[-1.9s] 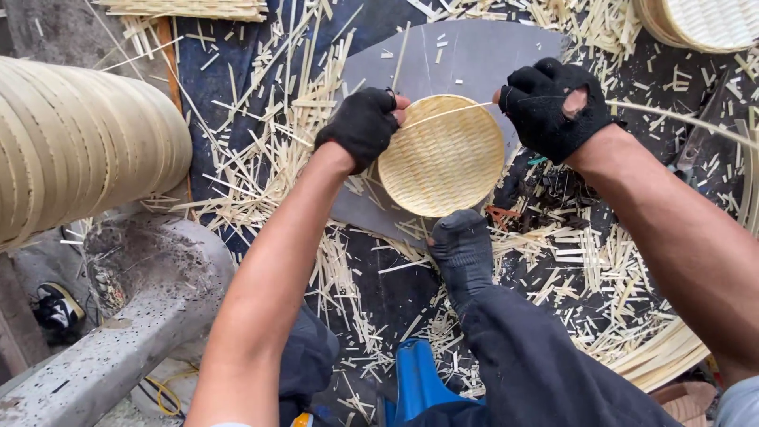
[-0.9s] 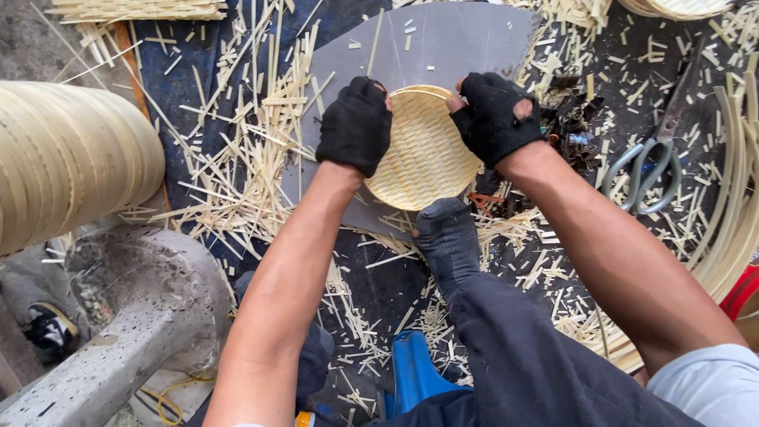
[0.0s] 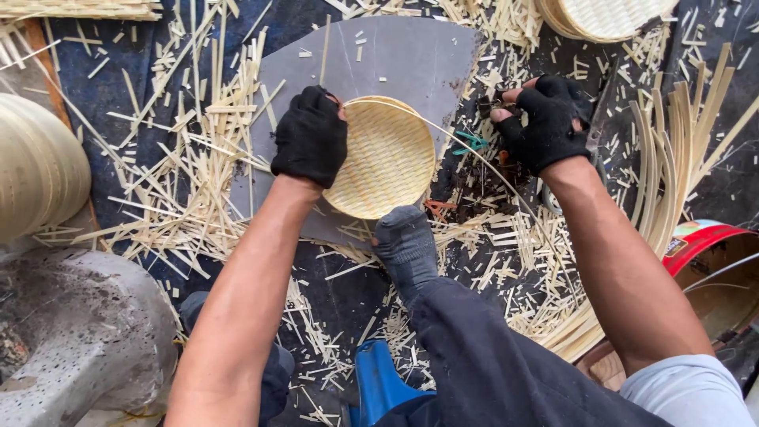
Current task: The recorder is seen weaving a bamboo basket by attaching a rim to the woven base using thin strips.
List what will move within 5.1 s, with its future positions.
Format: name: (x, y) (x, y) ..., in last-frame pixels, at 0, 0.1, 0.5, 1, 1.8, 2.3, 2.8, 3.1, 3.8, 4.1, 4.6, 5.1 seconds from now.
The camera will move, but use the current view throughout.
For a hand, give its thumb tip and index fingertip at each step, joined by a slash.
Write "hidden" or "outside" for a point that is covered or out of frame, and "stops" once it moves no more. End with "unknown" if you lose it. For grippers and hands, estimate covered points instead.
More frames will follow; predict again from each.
round woven bamboo basket: (377, 158) (375, 158) (371, 161) (369, 162) (362, 162) (366, 160) (372, 158) (363, 161) (366, 153) (368, 157) (364, 161) (377, 158)
thin bamboo rim strip: (451, 134) (448, 135) (355, 105) (381, 90) (430, 63) (388, 114) (343, 103) (336, 104) (355, 91) (345, 101) (380, 110) (335, 113)
black binder clip: hidden hidden (369, 94) (344, 108) hidden hidden hidden (312, 200) (341, 213) (354, 218) (351, 221) hidden
left hand: (341, 113)/(337, 107) (340, 114)/(335, 107) (338, 116)/(331, 109) (335, 119)/(329, 111) (335, 130)/(313, 109) (330, 116)/(326, 109) (323, 146)/(303, 136) (331, 113)/(321, 103) (322, 123)/(312, 118) (338, 113)/(324, 99) (339, 107)/(330, 98) (331, 139)/(306, 126)
right hand: (498, 116)/(506, 102) (494, 110)/(499, 102) (380, 99)/(379, 89) (352, 109)/(350, 100) (363, 104)/(352, 102) (403, 124)/(407, 112) (371, 96)/(370, 93) (356, 106)/(355, 102) (387, 102)/(387, 101) (376, 106)/(372, 102) (407, 140)/(412, 133) (367, 102)/(366, 100)

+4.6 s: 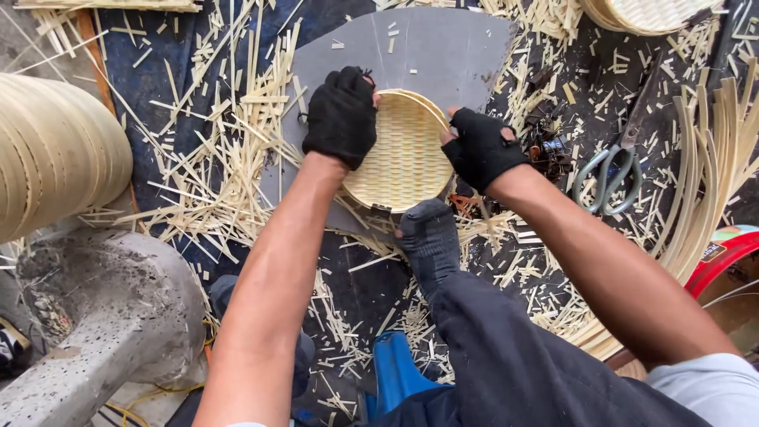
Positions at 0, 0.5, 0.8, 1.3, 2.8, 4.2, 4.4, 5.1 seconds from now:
thin bamboo rim strip: (417, 100) (373, 101) (382, 89) (412, 80) (383, 93) (396, 91) (387, 91) hidden
black binder clip: (381, 210) hidden hidden hidden hidden hidden (404, 90) (390, 98)
left hand: (376, 95)/(369, 85) (367, 127)/(344, 112) (375, 94)/(368, 85) (371, 100)/(364, 95) (364, 111)/(363, 93) (366, 109)/(369, 91) (364, 110)/(368, 91) (359, 162)/(349, 116)
right hand: (444, 132)/(448, 125) (404, 91)/(404, 89) (408, 84)/(409, 83) (448, 106)/(450, 104) (403, 96)/(407, 90) (422, 103)/(428, 83) (409, 93)/(406, 85) (449, 168)/(436, 103)

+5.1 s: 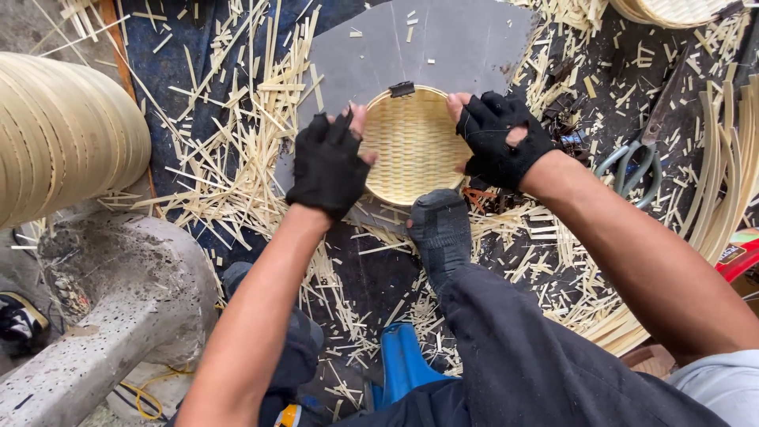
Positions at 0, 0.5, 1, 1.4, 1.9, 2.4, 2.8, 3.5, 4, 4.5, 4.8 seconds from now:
round woven bamboo basket: (415, 146) (406, 130) (435, 140) (428, 120) (411, 126) (411, 126) (389, 129) (410, 126) (412, 140) (417, 149) (416, 142)
black binder clip: (402, 89) (396, 71) hidden hidden hidden (451, 156) (377, 183) (375, 182) hidden hidden hidden
left hand: (370, 154)/(360, 106) (372, 177)/(350, 100) (380, 116)/(386, 97) (379, 94)/(376, 76) (376, 96)/(372, 78) (381, 102)/(377, 81) (350, 106)/(349, 82) (359, 120)/(358, 93) (375, 124)/(375, 102) (397, 136)/(397, 113) (379, 139)/(377, 114)
right hand: (461, 161)/(449, 94) (462, 157)/(445, 84) (430, 81)/(425, 49) (451, 73)/(443, 71) (398, 72)/(393, 65) (405, 77)/(398, 65) (416, 77)/(402, 57) (436, 81)/(420, 72) (430, 99)/(419, 85) (419, 120)/(410, 106) (433, 111)/(421, 94)

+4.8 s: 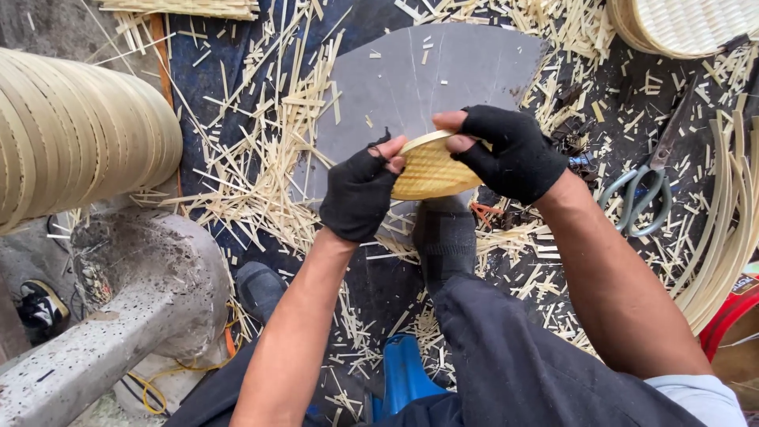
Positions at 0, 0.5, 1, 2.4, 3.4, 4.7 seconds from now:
round woven bamboo basket: (434, 166) (445, 176) (441, 181) (418, 181) (495, 102) outside
black binder clip: hidden (431, 168) (436, 171) (422, 123) (548, 143) outside
left hand: (400, 162)/(400, 140) (410, 179)/(417, 151) (410, 174)/(421, 154) (372, 201)/(353, 120) (381, 247)/(333, 184) (378, 237)/(333, 182)
right hand: (450, 139)/(440, 124) (459, 159)/(444, 141) (452, 162)/(441, 150) (447, 180)/(449, 117) (529, 106)/(524, 102) (587, 1)/(580, 21)

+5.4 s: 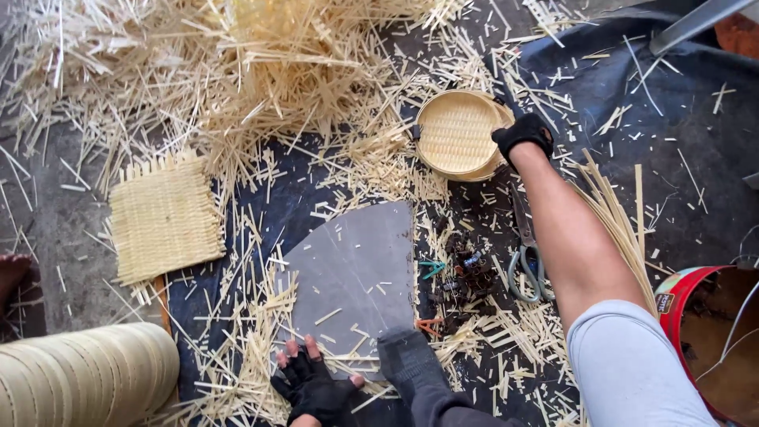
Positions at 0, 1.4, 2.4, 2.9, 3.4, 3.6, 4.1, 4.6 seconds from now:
round woven bamboo basket: hidden hidden outside outside outside outside (346, 297) (356, 311)
thin bamboo rim strip: hidden hidden hidden hidden hidden (470, 207) (397, 233) (365, 252)
left hand: (360, 382)/(305, 339) (359, 380)/(302, 340) outside outside outside (106, 312)/(117, 285) (300, 289)/(302, 280) (316, 298)/(318, 291)
right hand: (492, 134)/(517, 132) (521, 135)/(531, 141) (440, 319)/(442, 313) (428, 249)/(429, 247) unknown

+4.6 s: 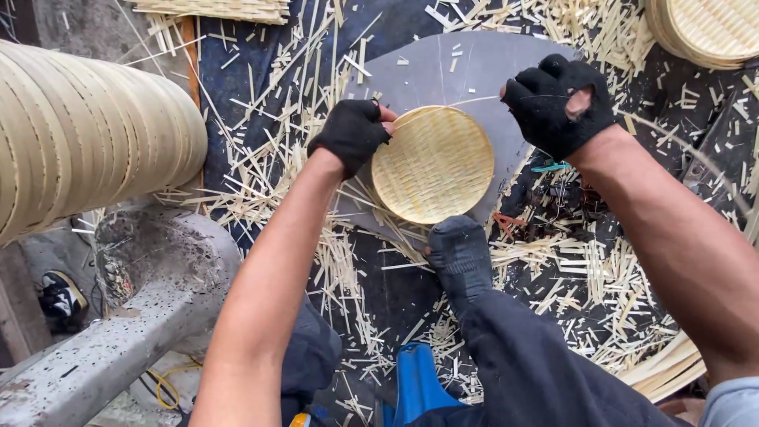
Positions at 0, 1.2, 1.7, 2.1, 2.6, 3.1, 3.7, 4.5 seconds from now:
thin bamboo rim strip: (489, 98) (518, 152) (511, 152) (423, 113) (597, 150) (600, 148) (460, 111) (410, 114)
black binder clip: hidden hidden hidden (444, 98) (411, 115) (398, 112) (389, 154) (379, 203)
left hand: (392, 128)/(396, 119) (407, 118)/(405, 112) (406, 121)/(403, 114) (402, 123)/(398, 118) (400, 123)/(398, 113) (392, 132)/(383, 124) (403, 125)/(395, 117) (403, 125)/(399, 114)
right hand: (514, 103)/(510, 95) (586, 106)/(594, 105) (612, 115)/(626, 114) (446, 111)/(450, 89) (427, 116)/(415, 109) (468, 113)/(463, 94) (473, 121)/(475, 113) (428, 119)/(429, 115)

